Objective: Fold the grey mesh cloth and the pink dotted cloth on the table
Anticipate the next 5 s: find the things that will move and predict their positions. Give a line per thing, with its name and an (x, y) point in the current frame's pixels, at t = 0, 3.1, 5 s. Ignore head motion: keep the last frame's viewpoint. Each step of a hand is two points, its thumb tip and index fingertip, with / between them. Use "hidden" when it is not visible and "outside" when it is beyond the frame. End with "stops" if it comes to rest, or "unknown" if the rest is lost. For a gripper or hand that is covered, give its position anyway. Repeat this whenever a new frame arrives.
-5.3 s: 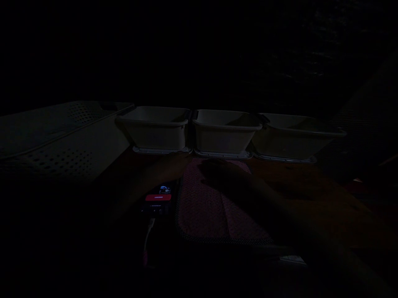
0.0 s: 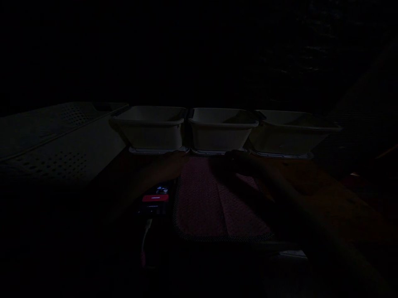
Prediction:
left hand: (190, 165)/(195, 164) (188, 162)/(195, 160) (195, 185)/(201, 170)
right hand: (229, 163)/(225, 165) (228, 160)/(223, 162) (235, 180)/(233, 182)

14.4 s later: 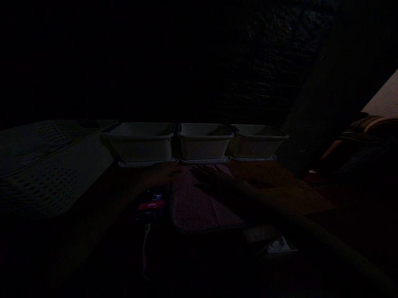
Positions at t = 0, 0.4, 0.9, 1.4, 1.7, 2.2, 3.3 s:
left hand: (181, 175)/(186, 173) (180, 176)/(184, 172) (175, 166)/(179, 167) (171, 170)/(177, 172) stops
right hand: (198, 186)/(191, 171) (212, 184)/(206, 171) (221, 169)/(217, 167) (181, 182)/(178, 183) (184, 190)/(177, 191) (183, 204)/(173, 205) (186, 231)/(183, 228)

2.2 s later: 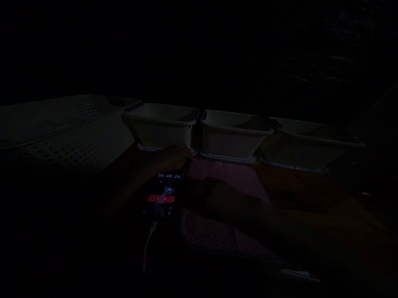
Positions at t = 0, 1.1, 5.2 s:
right hand: (195, 204)/(184, 202) (194, 239)/(191, 231) (246, 164)/(248, 157)

